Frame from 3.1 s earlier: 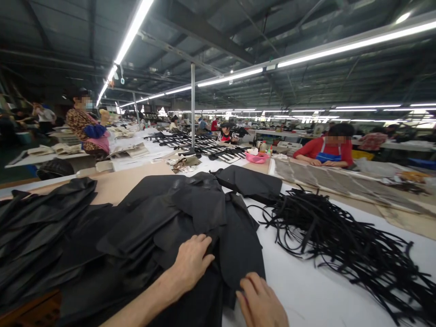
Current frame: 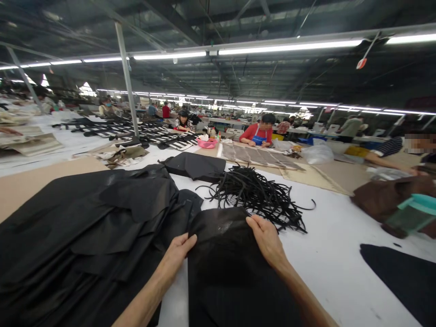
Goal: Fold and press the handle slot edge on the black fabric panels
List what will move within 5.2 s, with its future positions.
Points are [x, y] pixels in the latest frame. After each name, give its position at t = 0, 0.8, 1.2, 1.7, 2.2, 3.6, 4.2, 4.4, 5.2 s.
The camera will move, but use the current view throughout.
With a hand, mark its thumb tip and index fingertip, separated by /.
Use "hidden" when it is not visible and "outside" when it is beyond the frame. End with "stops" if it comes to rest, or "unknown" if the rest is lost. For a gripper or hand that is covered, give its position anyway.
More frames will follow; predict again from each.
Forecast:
black fabric panel with rounded corners: [228, 268] [244, 322] outside outside [274, 313] outside outside outside outside
right hand: [248, 219]/[251, 232] [267, 280]/[261, 270] outside/[238, 320] [263, 315]/outside [332, 279]/[333, 299] outside [364, 322]/outside outside outside

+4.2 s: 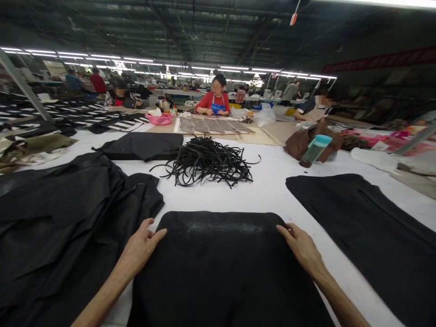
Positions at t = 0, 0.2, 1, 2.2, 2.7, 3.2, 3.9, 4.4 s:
black fabric panel with rounded corners: [225, 271] [226, 275] [216, 311] [216, 306] [210, 295] [206, 276] [204, 269] [199, 265]
left hand: [165, 229]/[157, 223] [158, 257]/[147, 238] outside/[126, 326] outside/[188, 321] outside/[171, 319] unknown
right hand: [280, 226]/[283, 229] [293, 250]/[298, 243] [305, 297]/[302, 281] unknown

